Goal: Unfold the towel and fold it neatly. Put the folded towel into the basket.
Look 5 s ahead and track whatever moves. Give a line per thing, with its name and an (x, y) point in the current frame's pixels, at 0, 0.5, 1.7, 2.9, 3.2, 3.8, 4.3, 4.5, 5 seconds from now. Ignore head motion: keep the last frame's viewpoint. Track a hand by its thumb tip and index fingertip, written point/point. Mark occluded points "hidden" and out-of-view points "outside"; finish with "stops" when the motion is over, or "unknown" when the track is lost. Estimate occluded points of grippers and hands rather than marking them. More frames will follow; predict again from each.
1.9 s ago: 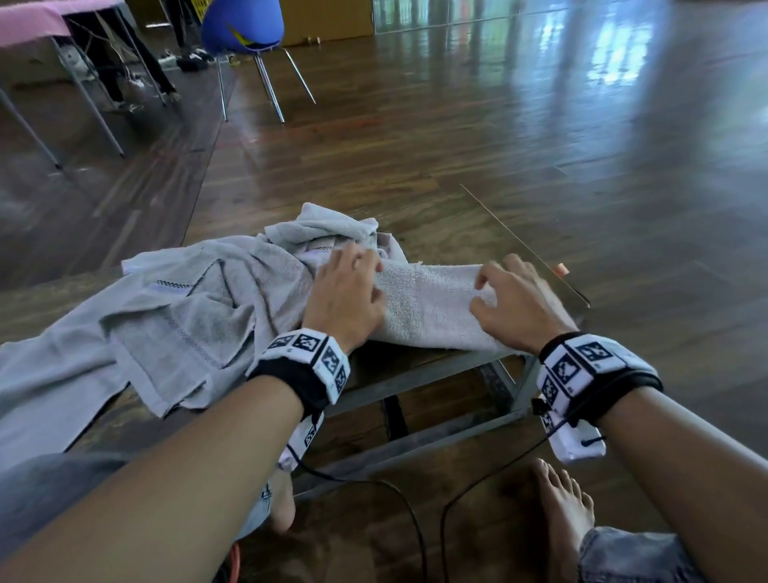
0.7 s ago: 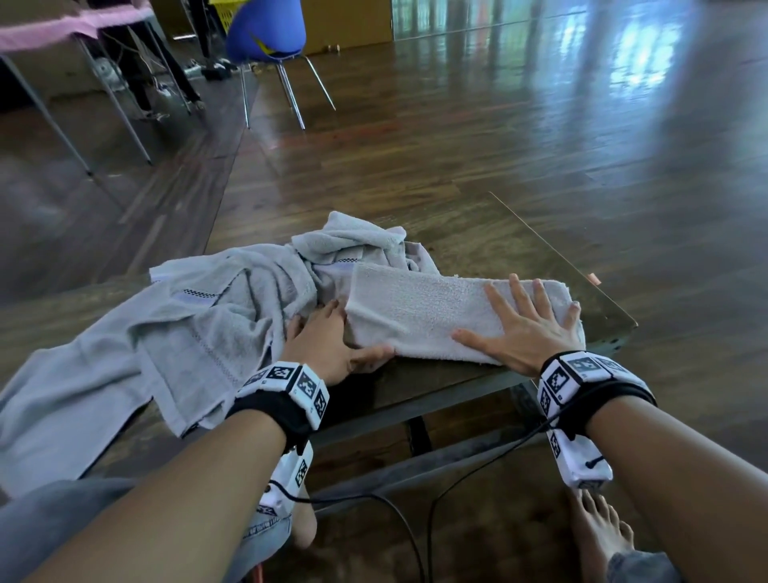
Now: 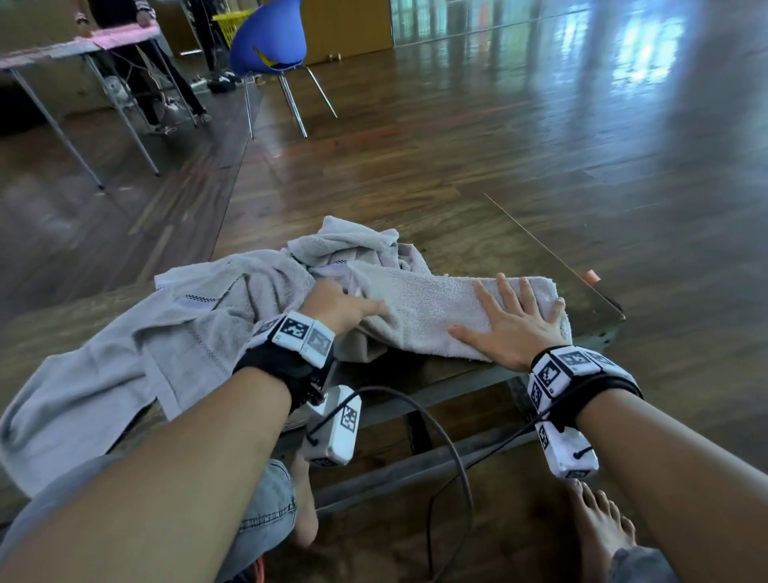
light grey towel with checkered stripe: (450, 313) (474, 306) (517, 306) (499, 318) (496, 319) (504, 305) (269, 162) outside outside
left hand: (389, 302)/(353, 307) (472, 263)/(463, 270) (566, 344)/(561, 329) (490, 313)/(474, 279) (475, 317)/(466, 282) (500, 298)/(475, 297) (189, 111)/(217, 118) outside outside
right hand: (448, 325)/(476, 282) (492, 323)/(496, 296) (555, 296)/(570, 277) (510, 310)/(533, 275) (506, 312)/(540, 276) (498, 307)/(550, 280) (335, 134)/(371, 109) outside/(21, 35) outside

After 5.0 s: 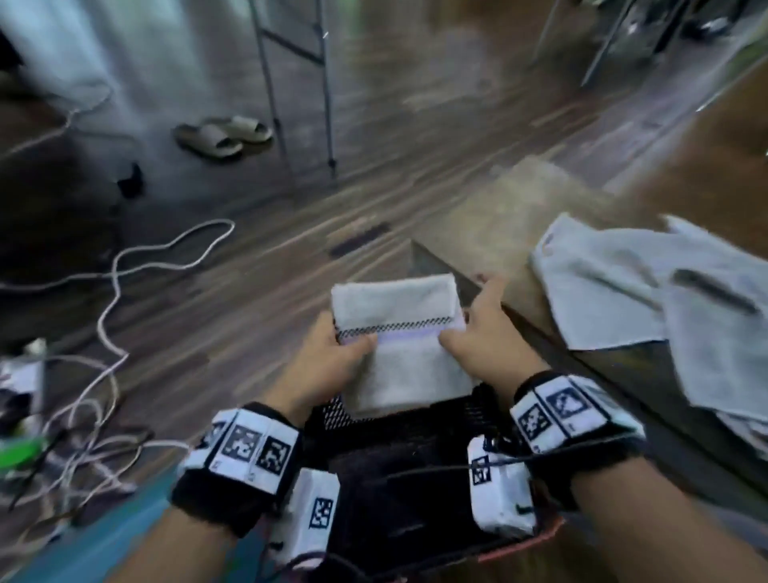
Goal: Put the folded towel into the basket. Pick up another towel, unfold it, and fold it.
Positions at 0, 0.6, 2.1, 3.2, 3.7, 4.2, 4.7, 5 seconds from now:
light grey towel with checkered stripe: (401, 343) (365, 460) (368, 457) hidden hidden hidden hidden hidden
light grey towel with checkered stripe: (660, 307) (660, 307) (660, 307) (689, 333) (586, 321) (594, 314) (685, 343) (730, 357)
left hand: (372, 338)/(377, 321) (334, 468)/(329, 441) (358, 483)/(358, 492) outside outside/(746, 324) (751, 346)/(729, 354) outside outside
right hand: (444, 330)/(470, 274) (389, 467)/(393, 434) (424, 439)/(425, 450) outside outside outside outside outside

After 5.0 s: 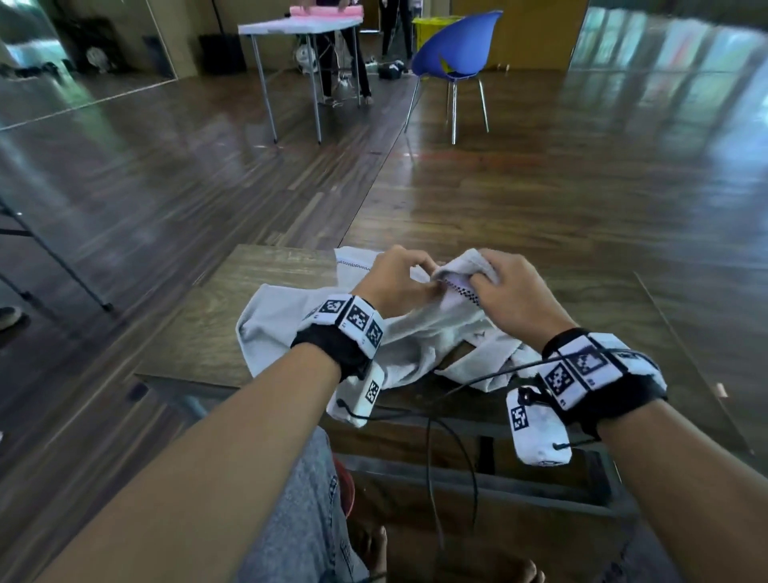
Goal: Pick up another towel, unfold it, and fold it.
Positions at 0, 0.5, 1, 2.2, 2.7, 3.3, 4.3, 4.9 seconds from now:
light grey towel with checkered stripe: (414, 315) (424, 297) (423, 251) (419, 368) (453, 303) (505, 200) (456, 213) (450, 215)
left hand: (445, 287)/(436, 286) (414, 231)/(401, 233) (372, 169)/(399, 168) (374, 347)/(365, 363) (422, 261)/(410, 267) (448, 152)/(441, 168) (422, 180)/(419, 194) (405, 173)/(401, 188)
right hand: (474, 274)/(469, 285) (472, 233)/(487, 260) (537, 188)/(530, 205) (467, 367)/(470, 367) (505, 274)/(514, 281) (588, 148)/(589, 158) (531, 188)/(536, 193) (510, 185)/(517, 195)

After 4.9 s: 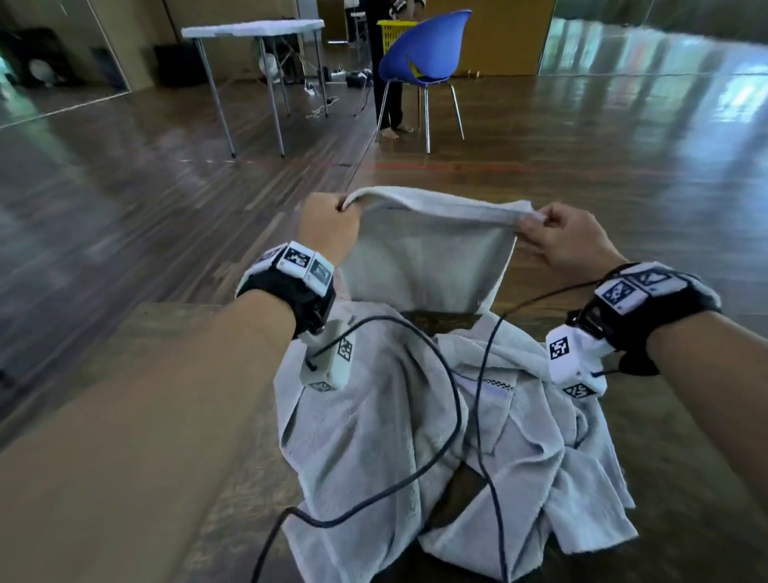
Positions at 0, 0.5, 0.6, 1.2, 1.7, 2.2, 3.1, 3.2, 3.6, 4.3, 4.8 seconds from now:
light grey towel with checkered stripe: (430, 250) (433, 282) (444, 284) (554, 572) outside (496, 447) (496, 485) (499, 501) (551, 550) (577, 528) (578, 531)
left hand: (358, 205)/(352, 230) (342, 256)/(325, 281) (338, 251)/(319, 280) (356, 425)/(233, 483) outside (394, 306)/(382, 316) (394, 388)/(374, 416) (385, 444)/(359, 466) (563, 490)/(555, 475) (589, 408)/(594, 419) (619, 427)/(606, 422)
right hand: (517, 217)/(528, 232) (537, 259)/(539, 271) (555, 261)/(555, 275) outside outside (604, 332)/(614, 347) (629, 415)/(652, 410) (631, 465)/(656, 458) (602, 534)/(623, 535) (608, 429)/(600, 414) (615, 432)/(629, 431)

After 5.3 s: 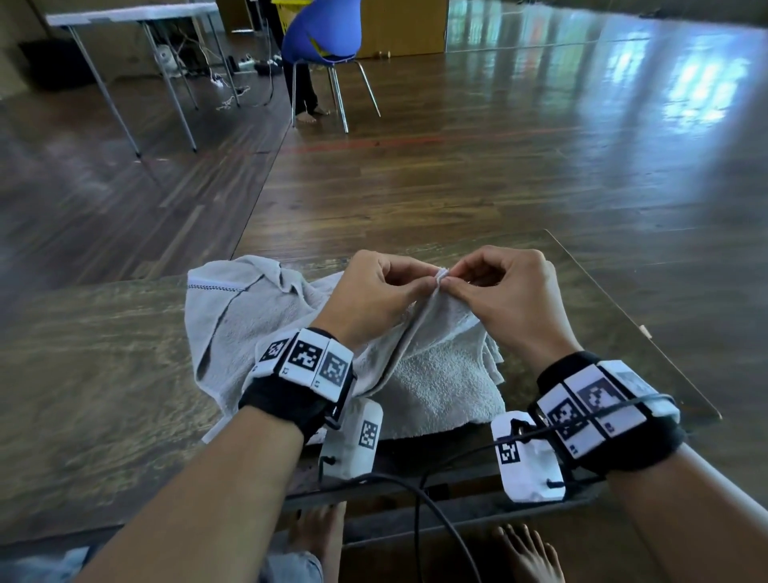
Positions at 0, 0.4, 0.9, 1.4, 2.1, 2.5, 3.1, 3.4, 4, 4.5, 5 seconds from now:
light grey towel with checkered stripe: (434, 364) (435, 363) (421, 356) (404, 349) (404, 345) (402, 347) (400, 252) (412, 264) (450, 358) (444, 174) (464, 375)
left hand: (438, 281)/(440, 272) (439, 278)/(439, 276) (410, 308)/(398, 309) (315, 301)/(299, 320) (295, 264)/(298, 242) (292, 272)/(297, 260) (257, 193)/(240, 185) (281, 231)/(263, 225) (329, 337)/(323, 344) (291, 45)/(280, 31) (331, 366)/(315, 359)
right hand: (441, 278)/(449, 277) (431, 287)/(438, 274) (430, 268)/(437, 264) (504, 227)/(512, 223) (531, 249)/(538, 260) (526, 260)/(531, 267) (561, 173)/(567, 174) (604, 199)/(603, 204) (578, 317)/(580, 332) (672, 68)/(676, 90) (640, 370)/(647, 388)

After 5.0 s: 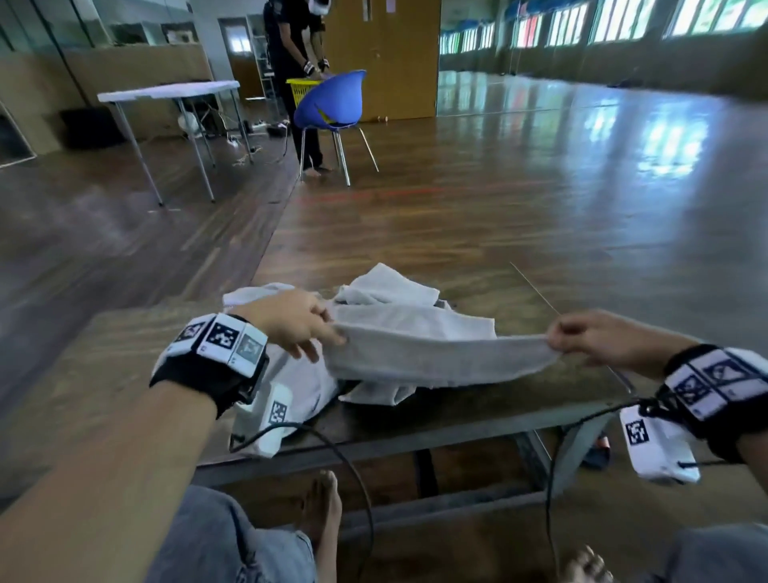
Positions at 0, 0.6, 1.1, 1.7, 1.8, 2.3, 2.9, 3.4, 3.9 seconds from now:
light grey towel with checkered stripe: (432, 349) (425, 343) (416, 346) (428, 341) (428, 345) (446, 261) (455, 341) stops
left hand: (343, 342)/(332, 340) (348, 306)/(339, 315) (350, 317)/(341, 322) (351, 306)/(351, 296) (353, 309)/(355, 310) (365, 254)/(361, 244) (389, 346)/(356, 363) (379, 349)/(366, 354) (388, 348)/(369, 354)
right hand: (547, 343)/(552, 355) (498, 314)/(506, 318) (478, 326)/(487, 327) (502, 317)/(501, 316) (502, 324)/(504, 329) (542, 252)/(547, 246) (550, 354)/(564, 376) (550, 349)/(558, 363) (539, 349)/(543, 346)

